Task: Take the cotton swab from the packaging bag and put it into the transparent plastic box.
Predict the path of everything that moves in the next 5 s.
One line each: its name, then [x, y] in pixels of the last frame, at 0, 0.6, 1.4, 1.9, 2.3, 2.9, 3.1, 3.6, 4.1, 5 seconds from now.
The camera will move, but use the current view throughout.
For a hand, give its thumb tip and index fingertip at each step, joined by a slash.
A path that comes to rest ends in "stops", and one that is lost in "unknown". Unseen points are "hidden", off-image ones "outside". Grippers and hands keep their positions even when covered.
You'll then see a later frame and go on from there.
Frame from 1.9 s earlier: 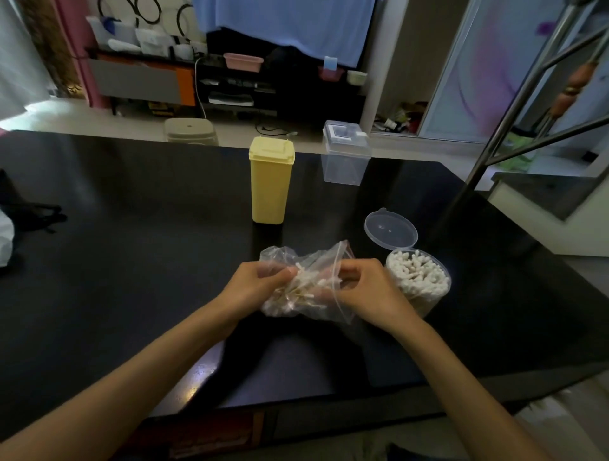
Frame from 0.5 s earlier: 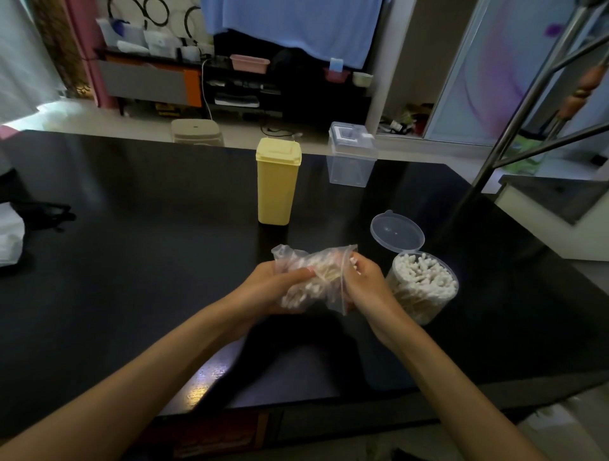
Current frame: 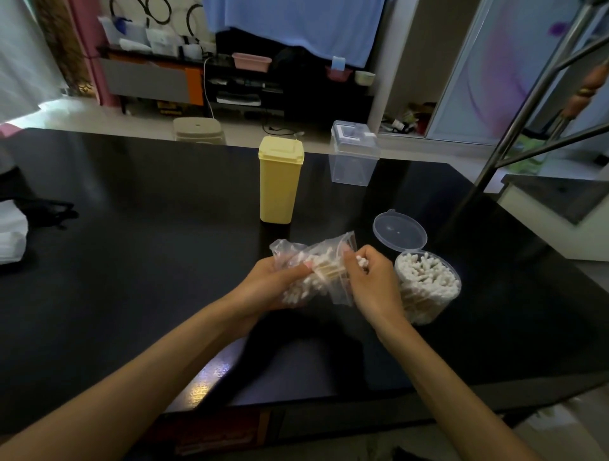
clear plastic zip bag: [315, 271] [320, 262] [317, 272] [315, 269] [307, 274] [290, 266] stops
bunch of cotton swabs: [341, 266] [355, 258] [367, 261] [382, 249] [400, 241] [426, 237] [450, 238] [459, 235] [462, 229] [472, 249]
left hand: [316, 266]/[321, 263] [320, 261]/[329, 256] [317, 276]/[323, 263] [315, 271]/[318, 260] [303, 268]/[292, 268] [406, 195]/[402, 221] [443, 195]/[443, 237] [442, 217]/[465, 236] [455, 192]/[457, 221] [452, 307]/[428, 254]
right hand: [342, 243]/[347, 267] [354, 240]/[367, 258] [361, 246]/[376, 256] [389, 230]/[397, 244] [412, 225]/[418, 240] [436, 224]/[443, 237] [457, 225]/[459, 237] [489, 213]/[465, 232] [477, 215]/[452, 222] [487, 229]/[478, 241]

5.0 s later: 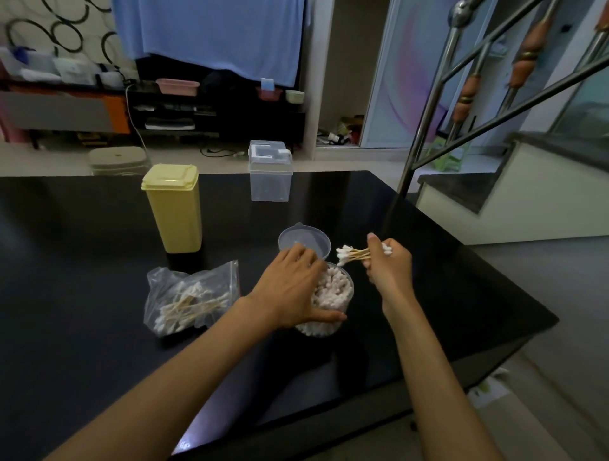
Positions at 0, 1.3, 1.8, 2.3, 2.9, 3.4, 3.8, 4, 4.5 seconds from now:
bunch of cotton swabs: [363, 253] [349, 253] [337, 263] [324, 274] [326, 280] hidden hidden hidden hidden
left hand: [347, 314]/[328, 264] [327, 326]/[333, 281] [322, 329]/[331, 283] [323, 329]/[331, 286] [324, 334]/[321, 273] [331, 343]/[332, 264] [330, 340]/[334, 262] [327, 339]/[334, 264] [331, 308]/[314, 242]
right hand: [373, 233]/[366, 245] [353, 231]/[351, 246] [328, 242]/[339, 255] [304, 268]/[311, 257] [326, 258]/[317, 257] [329, 284]/[327, 278] [326, 292]/[326, 284] [328, 291]/[331, 282] [330, 260]/[340, 254]

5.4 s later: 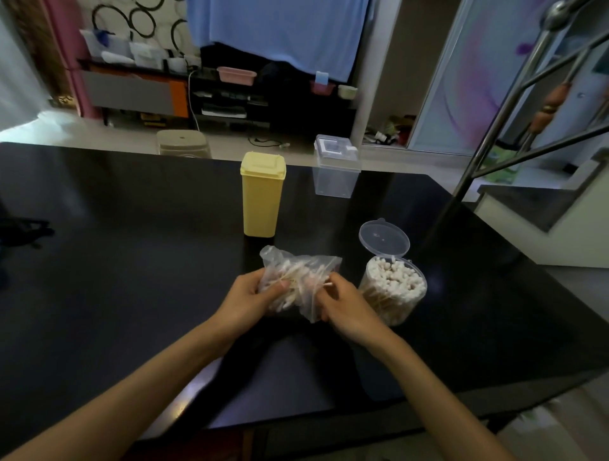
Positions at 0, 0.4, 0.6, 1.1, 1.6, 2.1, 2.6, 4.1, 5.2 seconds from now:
bunch of cotton swabs: hidden hidden [321, 283] [324, 281] [324, 281] [349, 265] [459, 246] [409, 259] [391, 271]
left hand: [287, 283]/[294, 281] [299, 287]/[312, 283] [290, 280]/[304, 278] [298, 284]/[308, 282] [298, 281]/[310, 276] [280, 268]/[281, 281] [293, 251]/[287, 222] [418, 312]/[396, 284] [411, 316]/[393, 288]
right hand: [310, 284]/[307, 284] [320, 279]/[311, 278] [312, 274]/[312, 282] [313, 267]/[318, 282] [328, 263]/[322, 274] [357, 242]/[365, 263] [465, 233]/[464, 246] [401, 242]/[411, 248] [381, 271]/[382, 272]

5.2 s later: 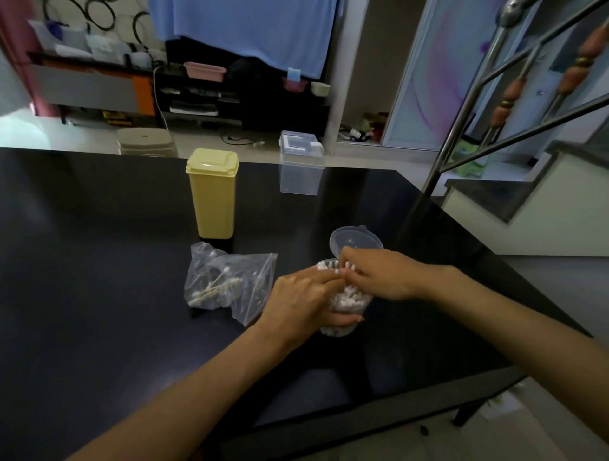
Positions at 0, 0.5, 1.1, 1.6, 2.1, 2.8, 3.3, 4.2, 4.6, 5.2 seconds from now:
clear plastic zip bag: [229, 282] [229, 282] [229, 282] [229, 282] [229, 282] [229, 282] [233, 298] [264, 297] [269, 285] [214, 265]
round transparent box with hinged lid: [346, 298] [346, 298] [350, 300] [343, 301] [329, 287] [307, 280] [315, 270] stops
small bunch of cotton swabs: [214, 290] [214, 290] [214, 290] [214, 290] hidden hidden [237, 305] [261, 300] [276, 285] [283, 296]
left hand: [363, 315]/[348, 286] [369, 333]/[360, 246] [360, 327]/[355, 254] [346, 339]/[343, 251] [298, 295]/[308, 230] [229, 278]/[230, 231] [233, 301]/[233, 296] [233, 287]/[253, 282] [220, 276]/[240, 270] [270, 290]/[283, 272]
right hand: [336, 270]/[339, 270] [354, 264]/[347, 260] [349, 275]/[341, 272] [342, 273]/[352, 273] [346, 256]/[339, 248] [313, 264]/[313, 249] [282, 303]/[278, 287] [270, 297]/[271, 295] [286, 287]/[286, 282] [279, 300]/[280, 296]

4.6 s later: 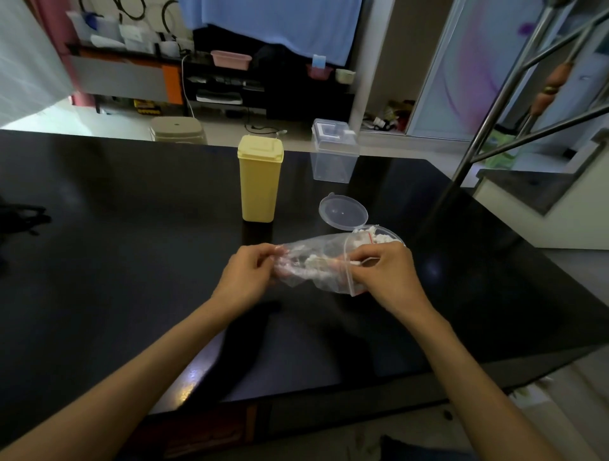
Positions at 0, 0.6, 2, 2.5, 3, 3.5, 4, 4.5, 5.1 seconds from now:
clear plastic zip bag: [322, 263] [268, 246] stops
round transparent box with hinged lid: [380, 242] [380, 242] [380, 256] [381, 273] [381, 274] [382, 275] [384, 274] stops
small bunch of cotton swabs: [332, 262] [342, 272] [412, 211] [400, 236] [383, 227] [374, 242] [374, 243] hidden hidden
left hand: [272, 255]/[289, 250] [328, 266]/[335, 252] [371, 237]/[356, 216] [368, 270]/[368, 237] [372, 273]/[379, 244] [371, 272]/[378, 244] [373, 268]/[366, 228] [374, 262]/[369, 237] [384, 260]/[384, 232]
right hand: [336, 266]/[337, 261] [333, 277]/[333, 273] [412, 201]/[409, 200] [396, 231]/[392, 226] [384, 218]/[382, 216] [366, 245]/[366, 242] [378, 236]/[374, 238] [377, 245]/[375, 242] [392, 231]/[388, 226]

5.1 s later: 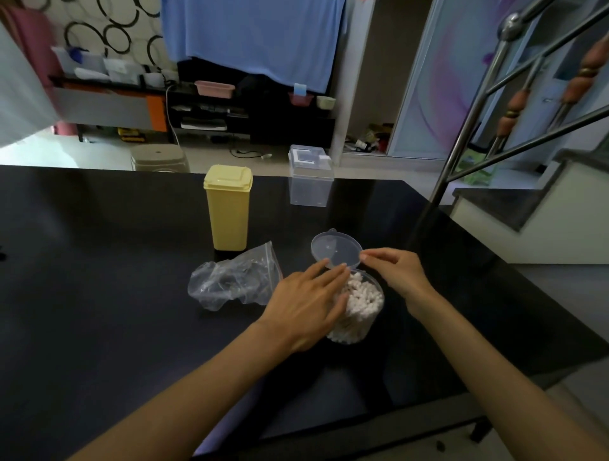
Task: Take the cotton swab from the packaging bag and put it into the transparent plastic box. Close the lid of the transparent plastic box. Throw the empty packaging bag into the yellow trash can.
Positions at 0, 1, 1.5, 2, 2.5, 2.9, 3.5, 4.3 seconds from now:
clear plastic zip bag: [235, 278] [235, 278] [235, 278] [235, 278] [235, 278] [235, 278] [230, 298] [253, 216]
round transparent box with hinged lid: [355, 306] [355, 306] [353, 308] [354, 306] [351, 302] [335, 275] [330, 270] [330, 270]
left hand: [351, 290]/[353, 259] [323, 239]/[331, 210] [342, 325]/[352, 288] [349, 331]/[350, 307] [355, 323]/[347, 308] [334, 286]/[333, 251] [216, 292]/[209, 282] [237, 221]/[245, 220]
right hand: [362, 257]/[358, 252] [384, 237]/[367, 242] [377, 329]/[363, 288] [363, 329]/[362, 298] [360, 320]/[357, 299] [338, 278]/[338, 259] [247, 304]/[247, 276] [265, 213]/[265, 205]

